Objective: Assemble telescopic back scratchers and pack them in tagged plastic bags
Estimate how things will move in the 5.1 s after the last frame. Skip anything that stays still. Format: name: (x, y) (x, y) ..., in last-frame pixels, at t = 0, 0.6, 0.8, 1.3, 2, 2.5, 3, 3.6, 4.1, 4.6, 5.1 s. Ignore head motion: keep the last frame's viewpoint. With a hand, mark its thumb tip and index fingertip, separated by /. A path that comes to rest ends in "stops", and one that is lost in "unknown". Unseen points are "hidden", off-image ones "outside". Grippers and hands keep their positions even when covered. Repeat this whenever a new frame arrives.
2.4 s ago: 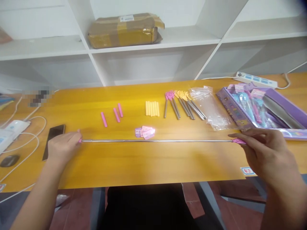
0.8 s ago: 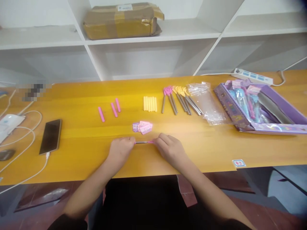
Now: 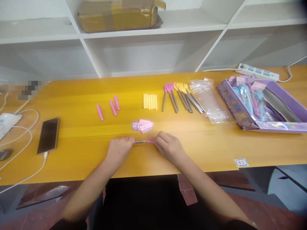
pink telescopic back scratcher: (141, 142) (141, 143) (141, 143) (142, 139) (148, 135) (150, 135) (139, 134) (125, 122) (126, 119) (129, 120) (137, 125)
clear plastic bag: hidden hidden hidden hidden hidden hidden hidden hidden (206, 98) (157, 110) (126, 116)
left hand: (128, 143)/(128, 145) (127, 143)/(128, 145) (127, 143)/(128, 146) (104, 138)/(106, 143) (78, 135)/(79, 139) (80, 138)/(80, 142) (122, 135)/(124, 137) (122, 125)/(121, 127) (122, 123)/(123, 120) (131, 130)/(136, 128) (140, 142)/(139, 145)
right hand: (152, 141)/(155, 143) (153, 141)/(155, 144) (154, 140)/(156, 144) (178, 138)/(174, 138) (222, 132)/(221, 133) (221, 133)/(219, 132) (157, 133)/(153, 134) (197, 103)/(214, 97) (210, 99)/(210, 99) (155, 114)/(159, 115) (144, 126)/(145, 131)

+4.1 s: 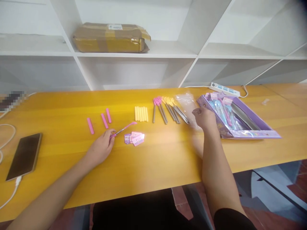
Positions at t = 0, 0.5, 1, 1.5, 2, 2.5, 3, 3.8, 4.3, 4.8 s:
pink telescopic back scratcher: (118, 132) (122, 134) (130, 139) (150, 131) (141, 143) (134, 152) (136, 148) (120, 138) (108, 134) (111, 139)
clear plastic bag: (190, 111) (149, 124) (118, 130) (108, 126) (84, 122) (99, 131) (99, 130) (87, 124) (88, 129) (99, 133)
left hand: (114, 137)/(115, 133) (124, 145)/(129, 142) (134, 157)/(133, 159) (126, 149)/(126, 152) (106, 131)/(105, 134) (111, 134)/(110, 140) (117, 139)/(116, 140) (108, 133)/(108, 133) (109, 132)/(110, 133) (115, 138)/(117, 139)
right hand: (194, 112)/(194, 112) (147, 128)/(150, 128) (137, 139)/(137, 145) (151, 128)/(148, 135) (141, 143)/(136, 148) (134, 152)/(133, 158) (135, 149)/(131, 146) (135, 145)/(137, 151) (137, 144)/(136, 150) (134, 148)/(136, 152)

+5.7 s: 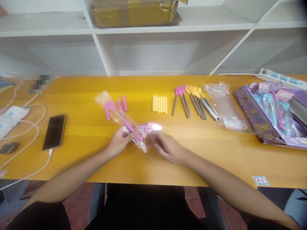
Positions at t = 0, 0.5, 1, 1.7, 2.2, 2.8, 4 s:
pink telescopic back scratcher: (124, 121) (132, 124) (134, 124) (134, 125) (136, 125) stops
clear plastic bag: (123, 120) (131, 121) (132, 121) (132, 121) (133, 118) (134, 119) (136, 121)
left hand: (137, 132)/(137, 129) (143, 137)/(143, 133) (145, 148)/(144, 139) (148, 149)/(146, 142) (147, 152)/(147, 144) (147, 154)/(147, 148) (146, 152)/(148, 147)
right hand: (154, 145)/(147, 138) (153, 152)/(150, 151) (150, 145)/(151, 146) (149, 145)/(150, 145) (148, 145)/(152, 139) (147, 151)/(152, 154) (148, 147)/(152, 152)

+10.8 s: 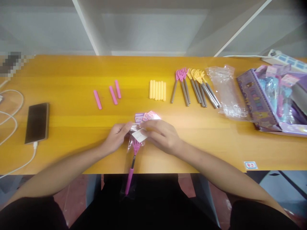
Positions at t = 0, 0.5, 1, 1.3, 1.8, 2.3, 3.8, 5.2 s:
pink paper tag: (140, 135) (153, 117) (154, 112) (153, 115) (148, 117) (147, 118) (147, 121) (145, 127)
left hand: (130, 123)/(137, 132) (143, 136)/(147, 135) (142, 138)/(144, 115) (140, 140)/(145, 116) (130, 130)/(146, 116) (126, 125)/(147, 118) (126, 124)/(147, 117) (127, 125)/(149, 115)
right hand: (146, 135)/(140, 133) (152, 121)/(150, 119) (157, 116)/(159, 111) (158, 114)/(159, 115) (153, 118)/(154, 116) (152, 120)/(153, 119) (153, 120)/(150, 117) (151, 121)/(152, 111)

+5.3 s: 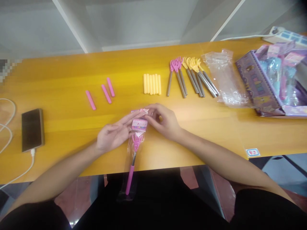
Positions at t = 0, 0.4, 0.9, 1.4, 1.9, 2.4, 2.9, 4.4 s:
pink telescopic back scratcher: (133, 163) (133, 163) (131, 165) (130, 166) (129, 166) stops
clear plastic bag: (133, 160) (133, 161) (132, 162) (130, 163) (130, 163) (129, 163) (129, 163) (130, 166)
pink paper tag: (140, 125) (140, 125) (138, 127) (137, 128) (137, 129) (137, 129) (137, 130) (138, 133)
left hand: (122, 125)/(142, 112) (132, 131)/(136, 106) (135, 130)/(141, 121) (137, 130)/(142, 122) (138, 133)/(141, 125) (139, 133)/(141, 126) (138, 131)/(140, 126) (140, 146)/(142, 139)
right hand: (146, 117)/(145, 110) (147, 120)/(143, 119) (145, 129)/(139, 128) (144, 136)/(138, 132) (144, 137)/(140, 134) (144, 138)/(144, 136) (146, 138)/(146, 137) (148, 132)/(156, 134)

